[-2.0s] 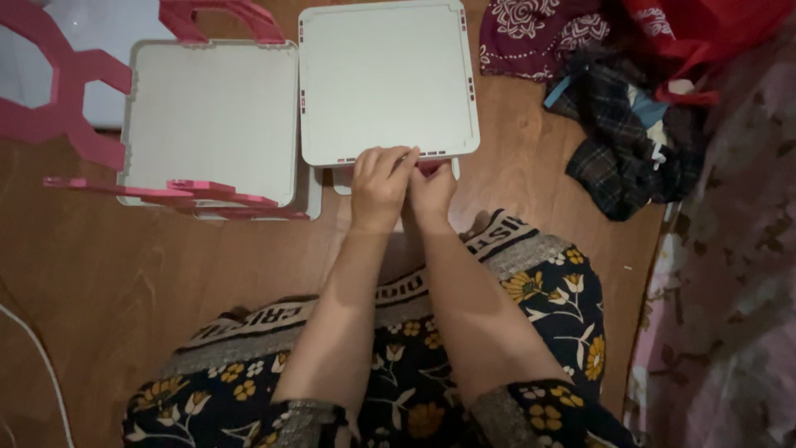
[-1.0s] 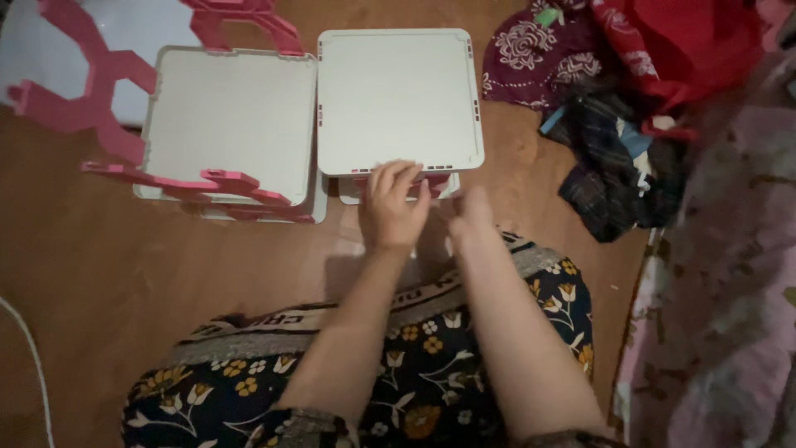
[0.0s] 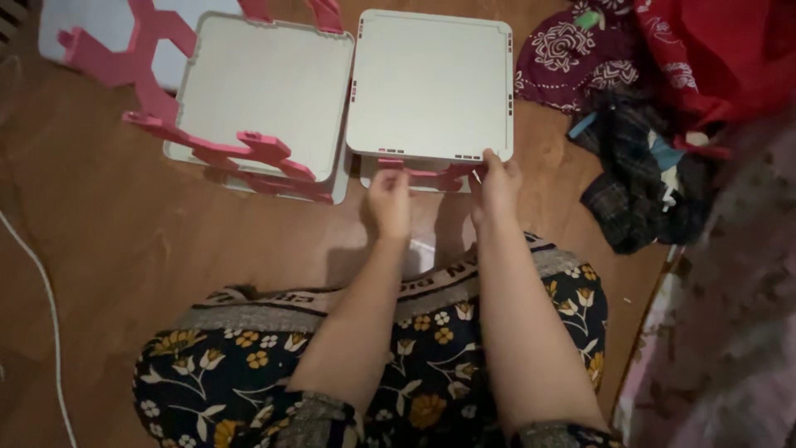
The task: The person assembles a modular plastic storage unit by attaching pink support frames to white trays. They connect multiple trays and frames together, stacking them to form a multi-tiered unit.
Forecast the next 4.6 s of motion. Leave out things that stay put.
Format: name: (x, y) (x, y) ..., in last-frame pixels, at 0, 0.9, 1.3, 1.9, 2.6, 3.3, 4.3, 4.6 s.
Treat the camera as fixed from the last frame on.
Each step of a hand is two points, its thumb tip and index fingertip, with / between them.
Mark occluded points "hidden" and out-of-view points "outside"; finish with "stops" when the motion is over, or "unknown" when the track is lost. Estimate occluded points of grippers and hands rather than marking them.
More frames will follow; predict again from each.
white two-tray rack section with pink supports: (430, 90) (431, 91) (428, 105) (477, 129) (474, 133) (480, 125) (469, 134) (474, 117)
left hand: (409, 176)/(406, 176) (436, 167)/(422, 172) (467, 194)/(448, 183) (429, 200)/(424, 184) (424, 203)/(423, 180) (429, 208)/(421, 183) (389, 152)/(382, 125) (418, 160)/(408, 142)
right hand: (489, 154)/(492, 152) (490, 150)/(494, 146) (480, 175)/(477, 170) (444, 211)/(435, 154) (445, 205)/(438, 156) (454, 101)/(451, 138) (401, 152)/(411, 138) (435, 184)/(429, 159)

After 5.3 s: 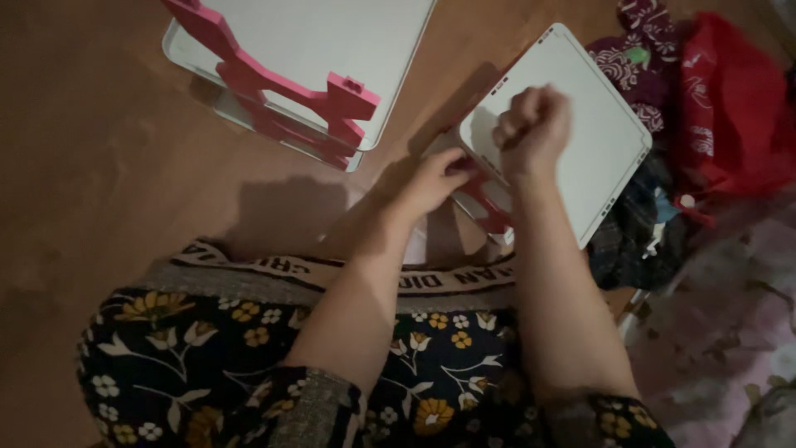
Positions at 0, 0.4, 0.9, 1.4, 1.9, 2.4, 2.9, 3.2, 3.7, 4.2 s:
white two-tray rack section with pink supports: (556, 139) (545, 136) (554, 137) (550, 131) (534, 129) (542, 104) (523, 95) (532, 95) (539, 94) (520, 88)
left hand: (466, 173)/(469, 156) (466, 171)/(463, 157) (468, 166)/(459, 153) (465, 163)/(457, 146) (448, 127)/(427, 110) (511, 185)/(475, 150) (483, 154)/(466, 107) (488, 159)/(465, 110) (487, 161)/(466, 149) (466, 142)/(461, 141)
right hand: (552, 89)/(540, 125) (645, 104)/(594, 136) (622, 157)/(605, 186) (603, 160)/(589, 190) (661, 186)/(661, 192) (602, 192)/(606, 181) (740, 112)/(685, 145) (597, 111)/(574, 137) (624, 121)/(591, 132) (569, 171)/(569, 166)

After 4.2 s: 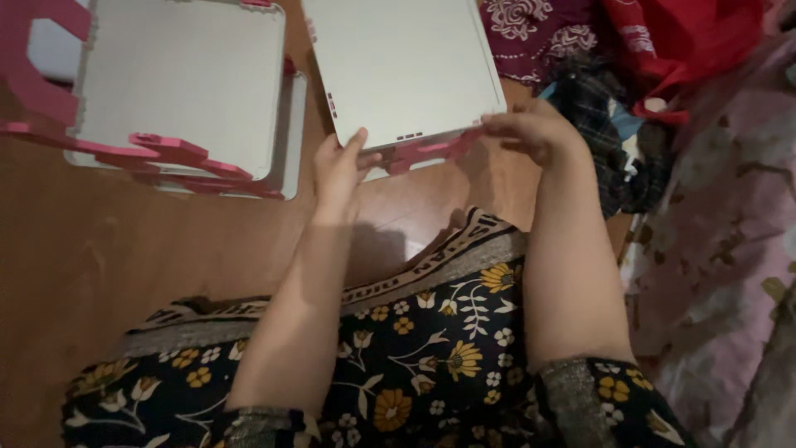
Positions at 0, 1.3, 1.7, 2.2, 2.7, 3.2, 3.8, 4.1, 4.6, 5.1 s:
white two-tray rack section with pink supports: (400, 60) (404, 71) (399, 61) (411, 53) (431, 49) (412, 69) (440, 102) (415, 117) stops
white rack section with protruding pink frames: (178, 91) (178, 91) (178, 91) (178, 91) (178, 91) (178, 91) (178, 91) (147, 83) (134, 113) (88, 93)
left hand: (363, 131)/(364, 132) (363, 134)/(360, 133) (361, 131)/(358, 125) (366, 143)/(366, 142) (363, 160)/(359, 161) (298, 158)/(312, 169) (108, 136)/(141, 142) (128, 105)/(145, 135) (78, 153)/(77, 171) (80, 166)/(77, 189)
right hand: (487, 121)/(492, 115) (443, 47)/(435, 83) outside/(436, 24) outside (364, 121)/(367, 55) (418, 157)/(437, 77) (368, 220)/(380, 134) (394, 146)/(492, 102) (538, 76)/(546, 73) (501, 129)/(500, 97)

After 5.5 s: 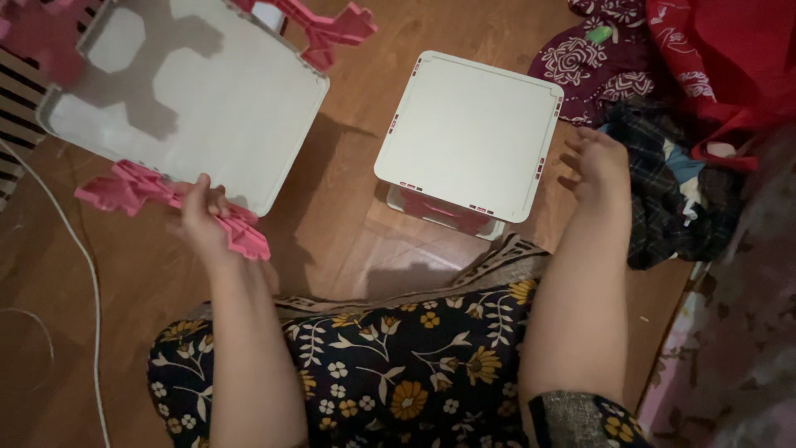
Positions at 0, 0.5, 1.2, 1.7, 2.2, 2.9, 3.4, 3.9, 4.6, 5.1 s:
white rack section with protruding pink frames: (184, 102) (178, 84) (353, 59) (385, 57) (382, 74) (363, 51) (398, 59) (409, 71) (359, 104) (382, 98)
left hand: (205, 176)/(196, 188) (220, 179)/(199, 193) (320, 192)/(303, 191) (328, 196)/(313, 183) (324, 187)/(312, 185) (354, 205)/(351, 207) (366, 219)/(362, 200) (313, 188)/(228, 173) (254, 153)/(203, 144) (277, 138)/(231, 133)
right hand: (581, 139)/(577, 127) (527, 157)/(533, 118) (557, 89)/(509, 82) (535, 104)/(515, 90) (593, 93)/(520, 84) (526, 94)/(506, 76) (504, 104)/(495, 96) (518, 115)/(515, 103) (501, 106)/(495, 85) (563, 108)/(510, 79)

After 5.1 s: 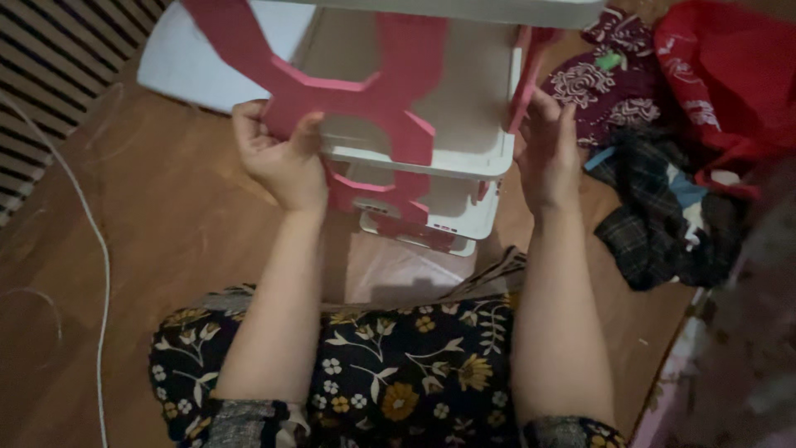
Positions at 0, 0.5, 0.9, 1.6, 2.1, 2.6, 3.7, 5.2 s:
white rack section with protruding pink frames: (410, 93) (427, 93) (439, 100) (430, 97) (393, 121) (422, 95) (435, 98) (434, 113)
left hand: (317, 118)/(276, 114) (320, 106)/(287, 105) (346, 113)/(310, 108) (325, 103)/(296, 99) (211, 97)/(222, 79) (282, 30)/(263, 10) (340, 98)/(313, 35) (337, 85)/(326, 47)
right hand: (572, 113)/(525, 88) (611, 112)/(552, 80) (623, 109)/(565, 82) (608, 107)/(560, 82) (549, 116)/(523, 86) (548, 117)/(509, 133) (532, 161)/(514, 182) (470, 178)/(519, 121)

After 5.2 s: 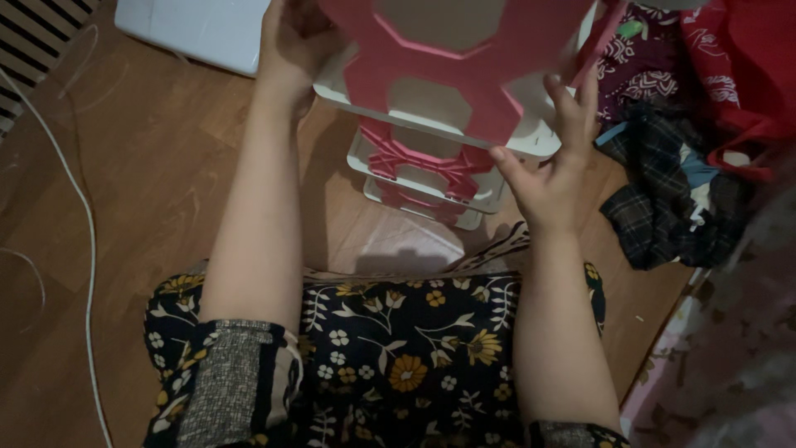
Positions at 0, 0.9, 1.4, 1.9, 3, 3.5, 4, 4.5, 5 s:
white rack section with protruding pink frames: (454, 75) (392, 75) (306, 67) (372, 100) (458, 63) (484, 86) (487, 79) (494, 77) (494, 76)
left hand: (344, 35)/outside (310, 47)/outside (258, 44)/(244, 5) (215, 45)/(214, 9) (329, 38)/outside (361, 36)/outside (354, 66)/(354, 34) (354, 70)/(362, 37) (358, 69)/(367, 39)
right hand: (488, 150)/(548, 89) (462, 171)/(481, 123) (454, 161)/(497, 90) (486, 127)/(501, 87) (547, 123)/(555, 85) (544, 148)/(551, 116) (624, 171)/(578, 106) (593, 118)/(590, 81) (583, 123)/(579, 82)

